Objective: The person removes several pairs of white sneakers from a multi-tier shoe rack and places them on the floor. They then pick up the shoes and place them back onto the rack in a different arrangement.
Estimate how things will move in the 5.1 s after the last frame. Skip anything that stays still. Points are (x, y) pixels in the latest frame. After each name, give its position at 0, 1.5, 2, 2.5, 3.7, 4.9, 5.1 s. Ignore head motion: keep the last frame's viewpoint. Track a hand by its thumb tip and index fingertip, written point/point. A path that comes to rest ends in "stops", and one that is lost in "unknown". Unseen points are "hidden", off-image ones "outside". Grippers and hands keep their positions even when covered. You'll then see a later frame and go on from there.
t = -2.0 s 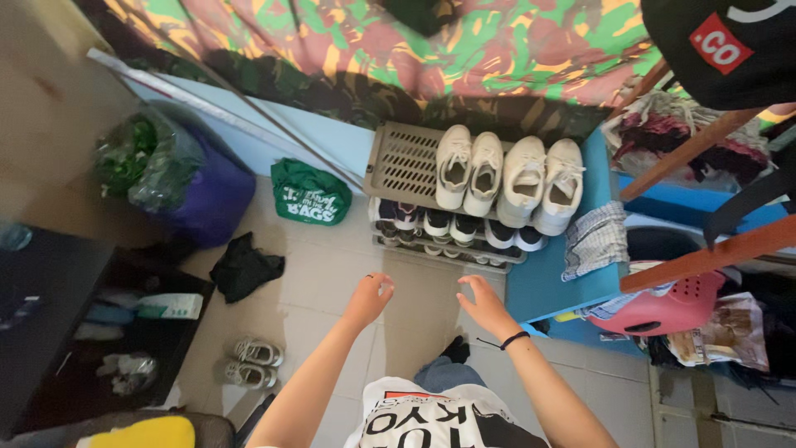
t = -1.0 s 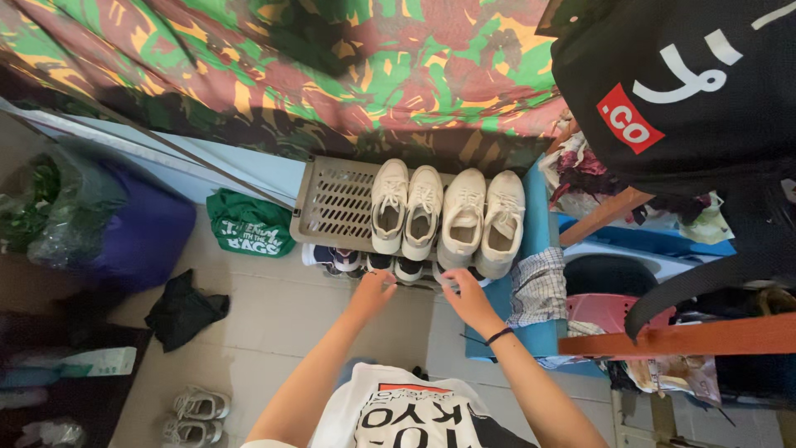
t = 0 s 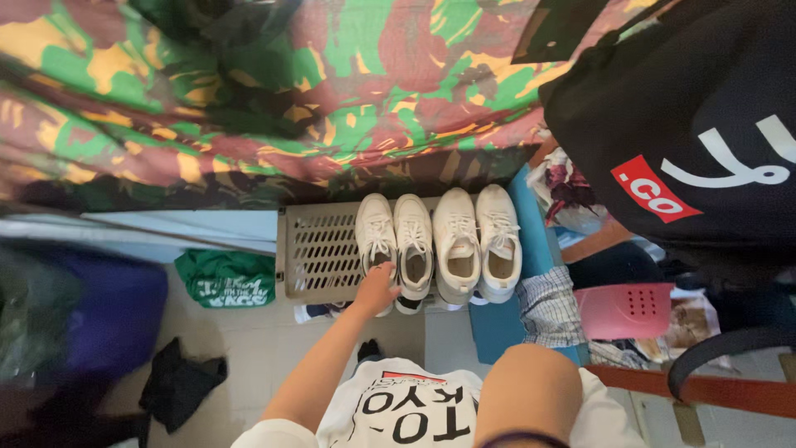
white sneaker with dark stripe: (376, 238) (366, 266) (366, 292) (338, 319) outside outside outside
left hand: (398, 291)/(392, 268) (362, 329)/(364, 311) (372, 343)/(371, 325) (360, 373)/(353, 354) outside outside outside
right hand: (424, 315)/(404, 309) (423, 303)/(420, 276) (439, 329)/(433, 302) (435, 349)/(425, 323) (352, 414)/(328, 398) (305, 413)/(277, 408) (302, 407)/(275, 403)

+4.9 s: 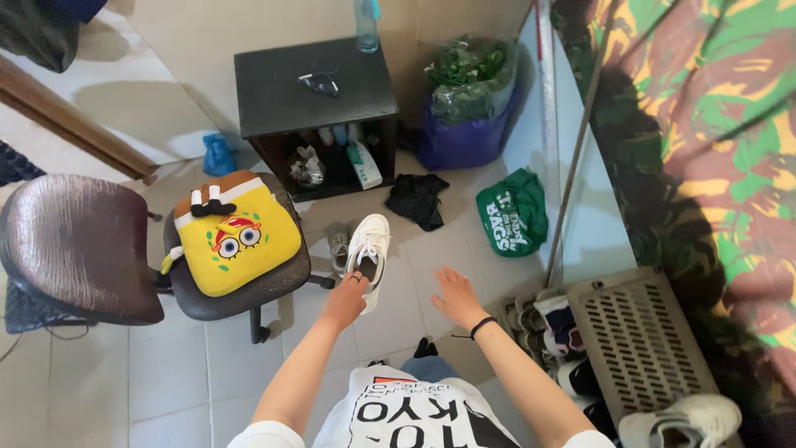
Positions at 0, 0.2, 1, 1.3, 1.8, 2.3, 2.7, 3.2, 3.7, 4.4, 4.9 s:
white sneaker with dark stripe: (368, 254) (375, 246) (389, 237) (387, 219) (381, 222) (383, 225) (383, 223) (383, 220) (385, 208) stops
left hand: (362, 301)/(364, 287) (368, 299)/(370, 285) (383, 298)/(384, 285) (383, 280)/(385, 267) (381, 268)/(383, 255) (381, 252)/(384, 243) (383, 246)/(386, 239) (395, 237)/(390, 231) (393, 250)/(388, 246) (395, 264)/(388, 258) (399, 261)/(393, 251)
right hand: (435, 298)/(435, 273) (438, 294)/(437, 270) (440, 288)/(440, 267) (428, 279)/(429, 259) (417, 261)/(418, 244) (416, 247)/(417, 231) (421, 241)/(420, 227) (414, 243)/(415, 228) (412, 254)/(413, 238) (436, 267)/(444, 246) (442, 269)/(449, 242)

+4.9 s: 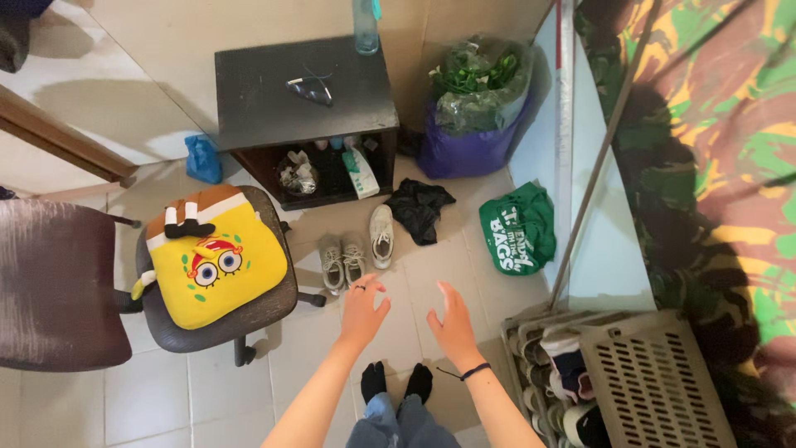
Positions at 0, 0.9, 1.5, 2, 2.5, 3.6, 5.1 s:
white sneaker with dark stripe: hidden outside outside outside outside outside (643, 435)
left hand: (387, 302)/(381, 292) (418, 296)/(415, 285) (517, 363)/(520, 351) (577, 447)/(583, 436) outside (611, 399)/(611, 395) (587, 380)/(590, 376)
right hand: (432, 312)/(440, 283) (467, 352)/(483, 328) (541, 439)/(569, 429) outside outside (577, 444)/(609, 437) (549, 424)/(557, 434)

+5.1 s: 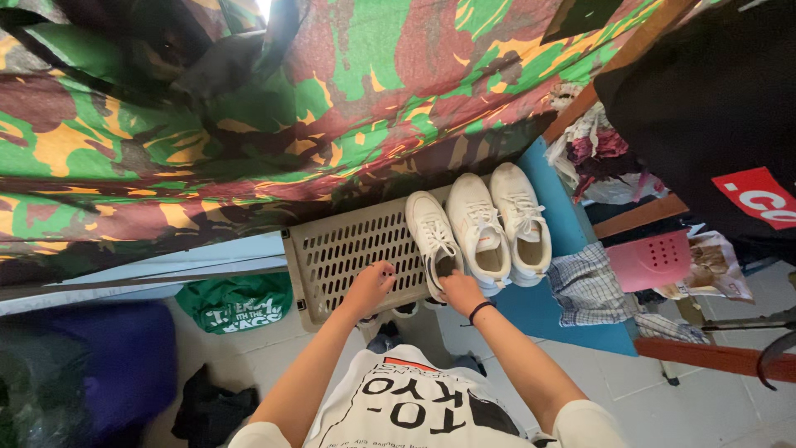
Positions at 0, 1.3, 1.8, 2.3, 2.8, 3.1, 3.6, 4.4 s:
white sneaker with dark stripe: (434, 241) (455, 277) (474, 313) (442, 359) (399, 424) outside outside outside
left hand: (392, 279)/(390, 273) (400, 295)/(397, 290) (400, 340)/(394, 332) (384, 380)/(376, 374) outside outside outside outside
right hand: (439, 295)/(447, 289) (466, 285)/(460, 266) (473, 306)/(462, 284) (444, 346)/(431, 324) (405, 402)/(390, 386) (397, 429)/(373, 418) outside/(371, 447) (344, 432)/(326, 428)

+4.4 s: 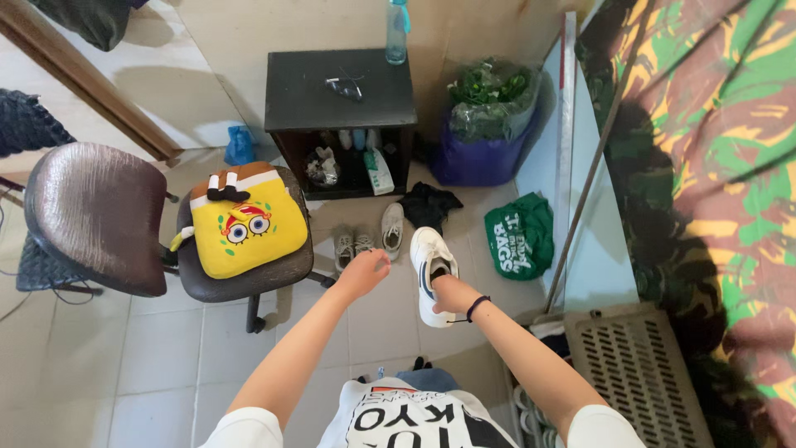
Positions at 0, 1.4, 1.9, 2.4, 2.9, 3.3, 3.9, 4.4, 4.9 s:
white sneaker with dark stripe: (392, 230) (392, 230) (392, 230) (392, 230) (394, 232) (394, 230) (389, 227) (384, 226) (379, 216)
white sneaker with dark stripe: (434, 273) (418, 238) (417, 240) (419, 239) (417, 236) (414, 227) (408, 227) (403, 225) (400, 216)
left hand: (388, 269)/(385, 262) (388, 257)/(386, 253) (398, 251)/(396, 245) (397, 250)/(396, 247) (395, 248)/(393, 244) (393, 249)/(392, 244) (395, 254)/(393, 250) (394, 259)/(394, 251) (390, 255)/(389, 245)
right hand: (437, 310)/(440, 295) (424, 281)/(426, 270) (421, 265)/(423, 256) (423, 255)/(423, 246) (424, 249)/(422, 242) (415, 244)/(417, 241) (412, 250)/(412, 245) (413, 244)/(409, 238) (408, 247)/(408, 237)

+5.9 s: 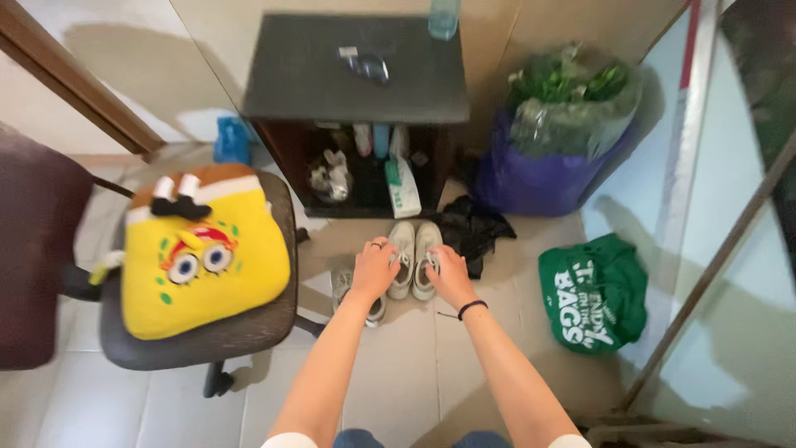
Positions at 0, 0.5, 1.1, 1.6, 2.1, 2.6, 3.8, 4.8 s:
left hand: (396, 263)/(394, 253) (414, 283)/(411, 269) (448, 323)/(445, 305) (457, 330)/(458, 311) (475, 340)/(479, 323) (509, 382)/(517, 370) outside outside
right hand: (427, 267)/(431, 253) (441, 308)/(440, 289) (496, 345)/(496, 324) (501, 352)/(504, 331) (512, 375)/(519, 354) outside/(563, 444) outside outside

